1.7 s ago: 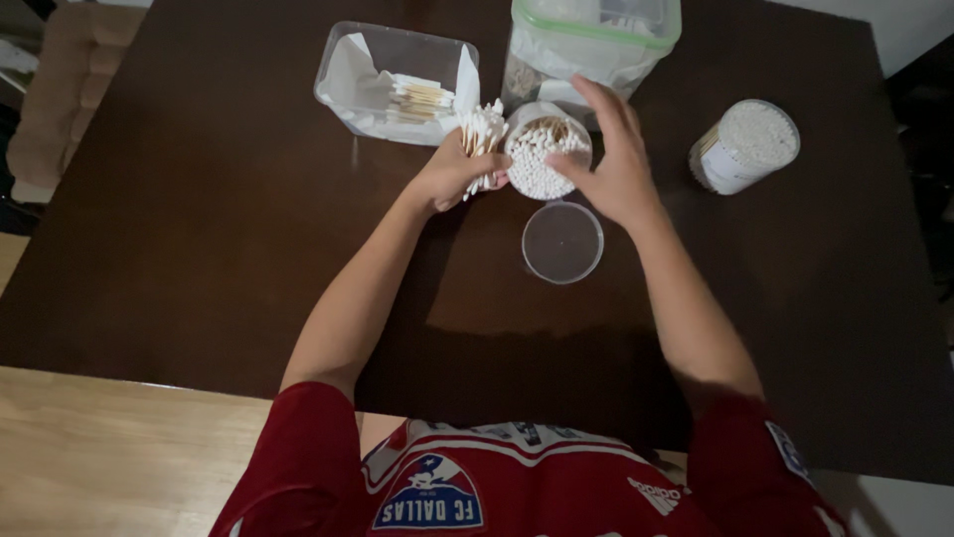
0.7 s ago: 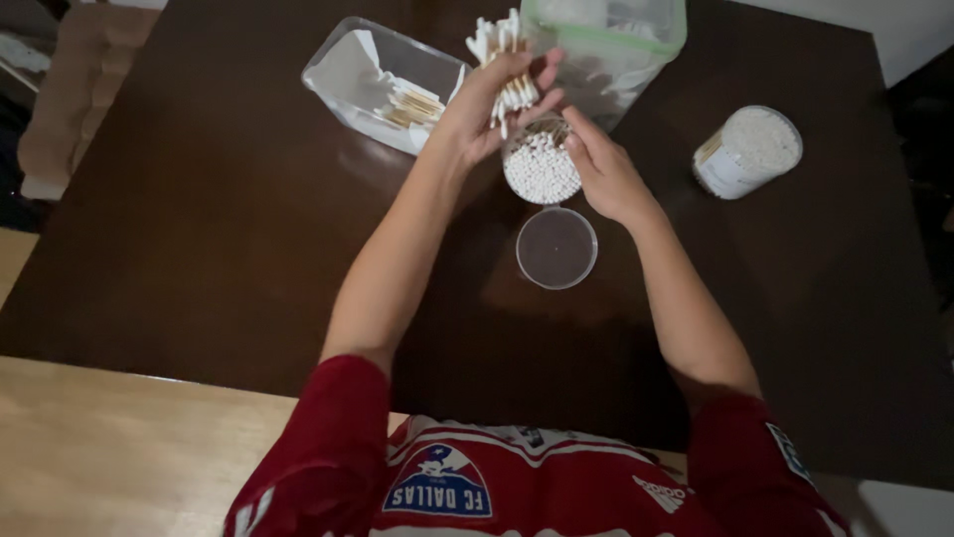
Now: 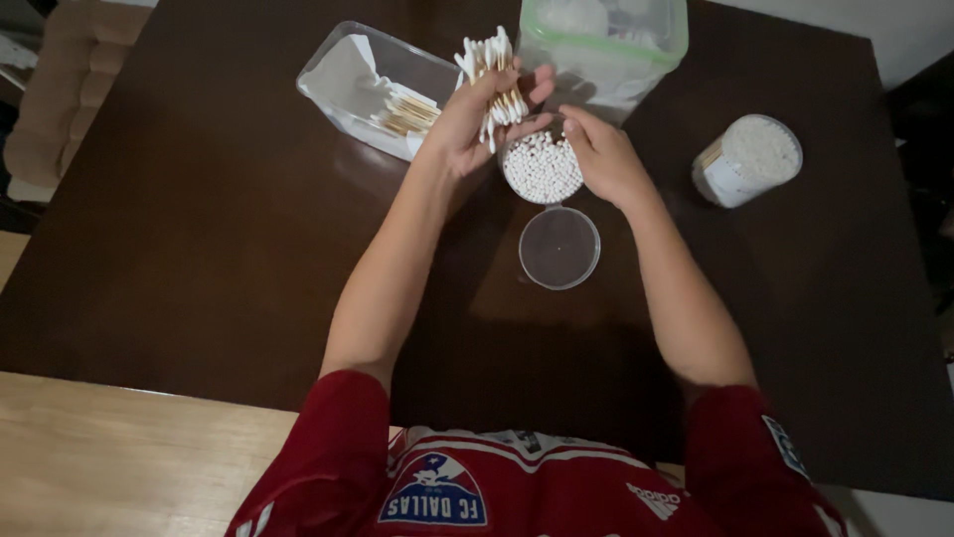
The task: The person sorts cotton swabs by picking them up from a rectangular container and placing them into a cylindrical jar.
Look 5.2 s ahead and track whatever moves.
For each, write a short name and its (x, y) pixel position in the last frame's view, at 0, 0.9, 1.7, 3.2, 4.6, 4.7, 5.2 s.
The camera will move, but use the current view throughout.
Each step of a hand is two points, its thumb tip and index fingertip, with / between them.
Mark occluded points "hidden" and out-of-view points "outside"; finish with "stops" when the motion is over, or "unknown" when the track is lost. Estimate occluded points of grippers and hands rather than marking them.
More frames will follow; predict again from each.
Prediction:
bunch of cotton swabs: (493, 85) (484, 115) (480, 106) (522, 125) (532, 186) (532, 188) (528, 193)
open cylindrical jar of cotton swabs: (543, 161) (534, 205) (552, 153) (575, 156) (570, 139) stops
clear round lid: (559, 248) (551, 289) (552, 226) (561, 229) stops
left hand: (510, 76)/(517, 65) (497, 105)/(505, 97) (494, 98)/(502, 86) (538, 117)/(548, 109) (541, 171)/(557, 170) (543, 172)/(564, 177) (537, 178)/(555, 175)
right hand: (567, 120)/(564, 108) (557, 156)/(544, 157) (582, 158)/(585, 150) (582, 201)/(592, 159) (561, 202)/(564, 181) (559, 206)/(563, 187) (571, 199)/(575, 193)

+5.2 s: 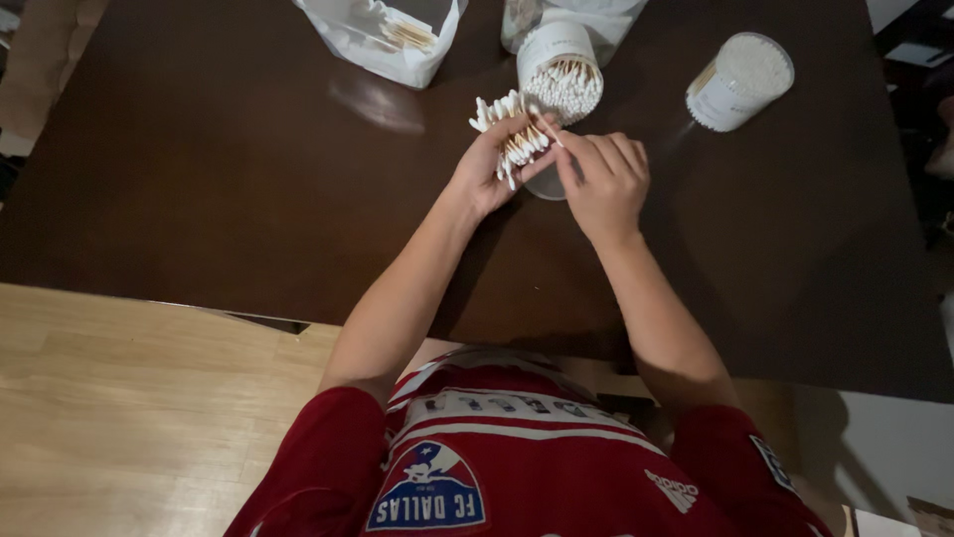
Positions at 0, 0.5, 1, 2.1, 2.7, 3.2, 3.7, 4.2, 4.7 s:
bunch of cotton swabs: (511, 134) (500, 135) (498, 142) (514, 141) (508, 141) (507, 147) (503, 151) (505, 142) (524, 156)
left hand: (522, 117)/(542, 113) (508, 118)/(524, 109) (508, 128)/(524, 117) (524, 126)/(547, 120) (517, 121)/(543, 113) (521, 131)/(540, 121) (517, 136)/(537, 125) (515, 131)/(540, 109) (536, 144)/(560, 130)
right hand: (560, 142)/(564, 135) (582, 105)/(587, 109) (569, 90)/(584, 60) (551, 160)/(552, 143) (556, 162)/(557, 153) (585, 116)/(586, 109) (573, 92)/(570, 83) (560, 145)/(565, 132) (547, 157)/(556, 163)

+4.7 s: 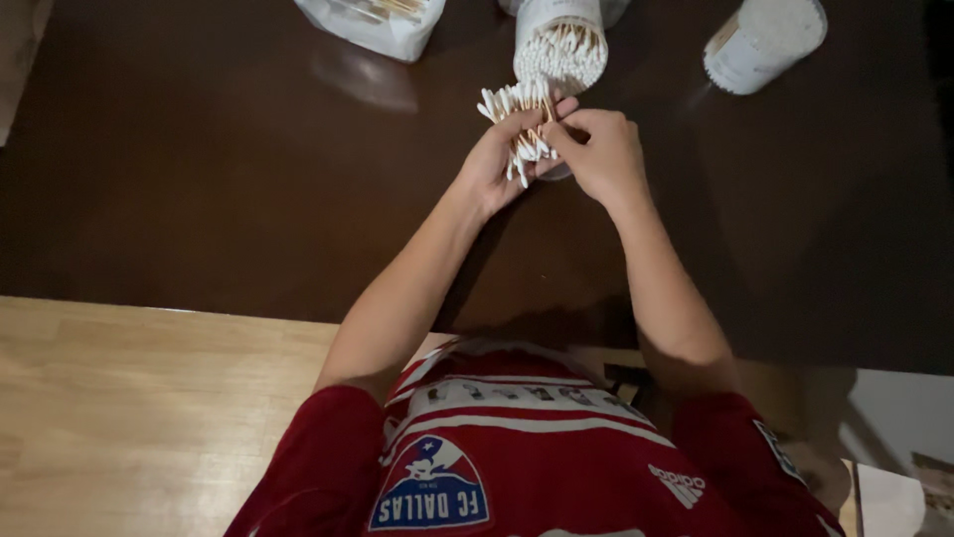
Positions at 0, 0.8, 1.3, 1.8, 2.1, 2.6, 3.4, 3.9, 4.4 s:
bunch of cotton swabs: (522, 127) (511, 126) (511, 125) (502, 122) (501, 123) (498, 126) (506, 134) (476, 115) (471, 118)
left hand: (534, 113)/(560, 97) (533, 112)/(542, 105) (535, 113)/(540, 99) (524, 110)/(526, 91) (523, 112)/(526, 94) (520, 114)/(527, 92) (530, 125)/(535, 117) (509, 119)/(501, 101) (505, 121)/(494, 105)
right hand: (546, 127)/(557, 133) (557, 119)/(564, 126) (581, 105)/(582, 121) (589, 99)/(581, 118) (582, 102)/(568, 117) (590, 74)/(574, 94) (591, 119)/(614, 110) (600, 97)/(609, 83) (591, 135)/(585, 102)

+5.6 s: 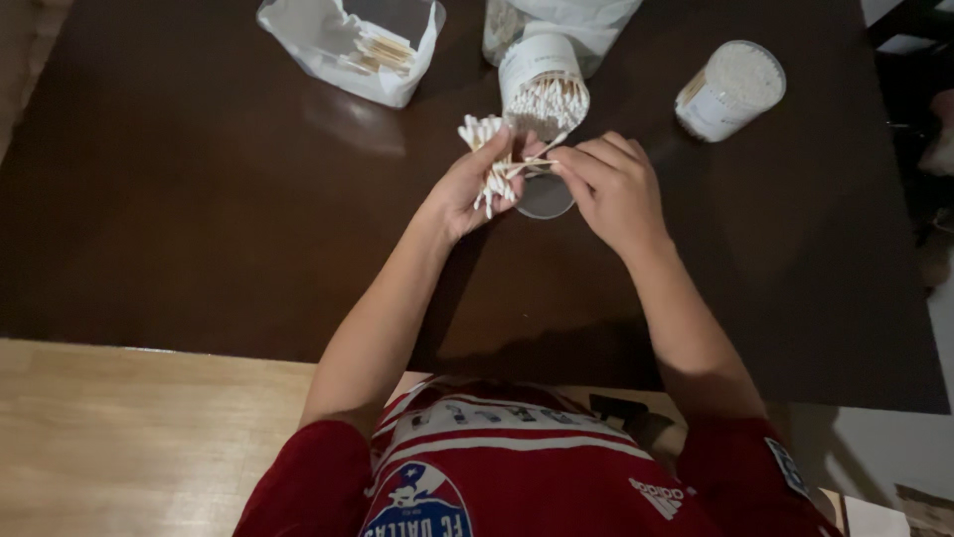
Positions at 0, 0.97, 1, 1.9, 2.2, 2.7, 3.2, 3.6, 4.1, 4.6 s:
left hand: (498, 129)/(527, 141) (518, 164)/(519, 165) (518, 166)/(519, 168) (503, 153)/(507, 153) (506, 161)/(509, 162) (512, 171)/(513, 172) (510, 195)/(500, 207) (506, 198)/(497, 211) (506, 198)/(498, 208) (503, 188)/(502, 189)
right hand: (558, 170)/(558, 157) (575, 151)/(572, 132) (574, 153)/(571, 132) (578, 160)/(580, 152) (592, 126)/(596, 116) (581, 105)/(586, 108) (569, 114)/(570, 95) (563, 137)/(576, 99) (559, 144)/(552, 63) (603, 127)/(599, 103)

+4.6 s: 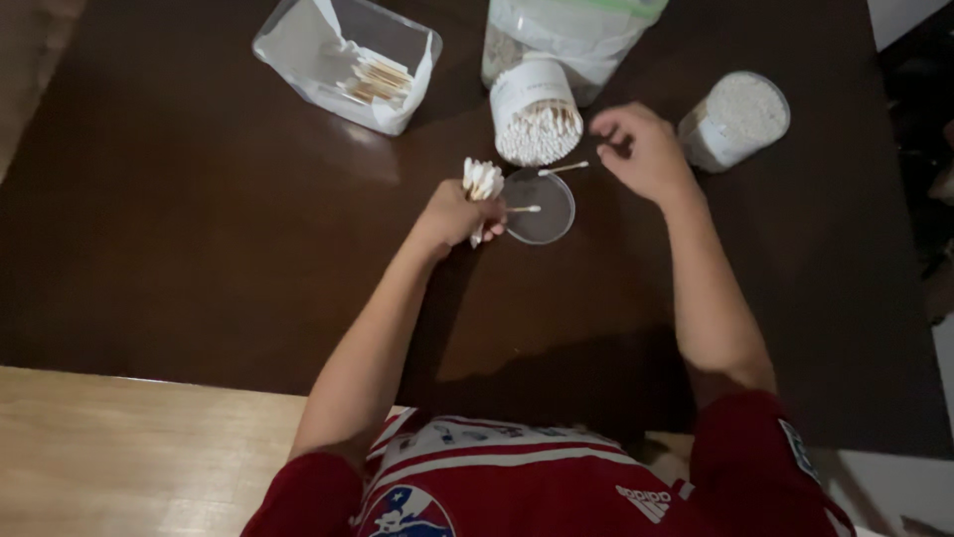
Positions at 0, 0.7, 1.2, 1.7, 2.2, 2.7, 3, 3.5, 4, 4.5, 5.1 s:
bunch of cotton swabs: (481, 189) (454, 156) (462, 143) (461, 157) (484, 157) (446, 137) (441, 129) (444, 154) (364, 123) (389, 138) (429, 134)
open cylindrical jar of cotton swabs: (535, 113) (535, 113) (535, 113) (535, 113) (535, 113) (535, 113) (535, 113) (521, 124) (514, 148) (480, 206) (484, 228)
clear round lid: (538, 207) (538, 207) (538, 207) (538, 207) (538, 207) (538, 207) (538, 207) (538, 207) (431, 170) (360, 259) (360, 259)
left hand: (501, 209)/(500, 210) (475, 142)/(481, 139) (489, 129)/(500, 127) (488, 151)/(498, 149) (507, 155)/(515, 153) (463, 113)/(472, 111) (464, 113)/(468, 111) (469, 142)/(472, 145) (395, 118)/(403, 118) (429, 151)/(426, 147) (464, 176)/(440, 149)
right hand: (600, 150)/(595, 127) (601, 169)/(608, 161) (550, 129)/(558, 119) (547, 129)/(546, 118) (558, 133)/(557, 124) (551, 158)/(552, 155) (536, 134)/(539, 131) (542, 123)/(531, 90) (558, 130)/(545, 118) (510, 188)/(481, 164) (526, 200)/(505, 214)

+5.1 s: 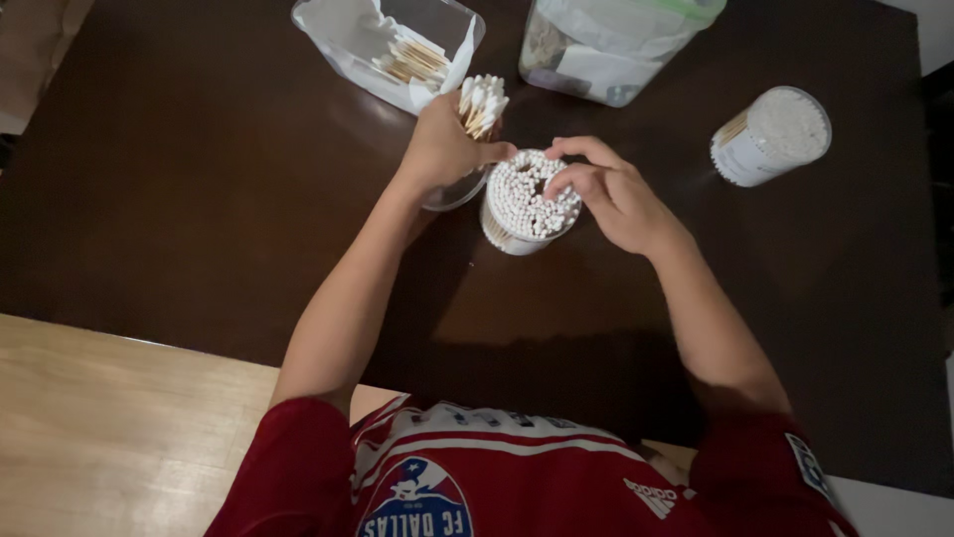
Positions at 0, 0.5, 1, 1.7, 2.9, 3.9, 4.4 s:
bunch of cotton swabs: (481, 109) (495, 110) (499, 112) (454, 73) (480, 109) (520, 133) (528, 146)
left hand: (511, 155)/(491, 125) (521, 155)/(504, 130) (523, 156)/(507, 125) (487, 56)/(490, 74) (497, 87)/(508, 82) (524, 101)/(555, 106) (535, 115)/(564, 125)
right hand: (577, 176)/(549, 194) (520, 228)/(557, 218) (504, 235)/(565, 213) (597, 153)/(589, 128) (578, 161)/(582, 151) (540, 187)/(529, 139) (553, 173)/(548, 160)

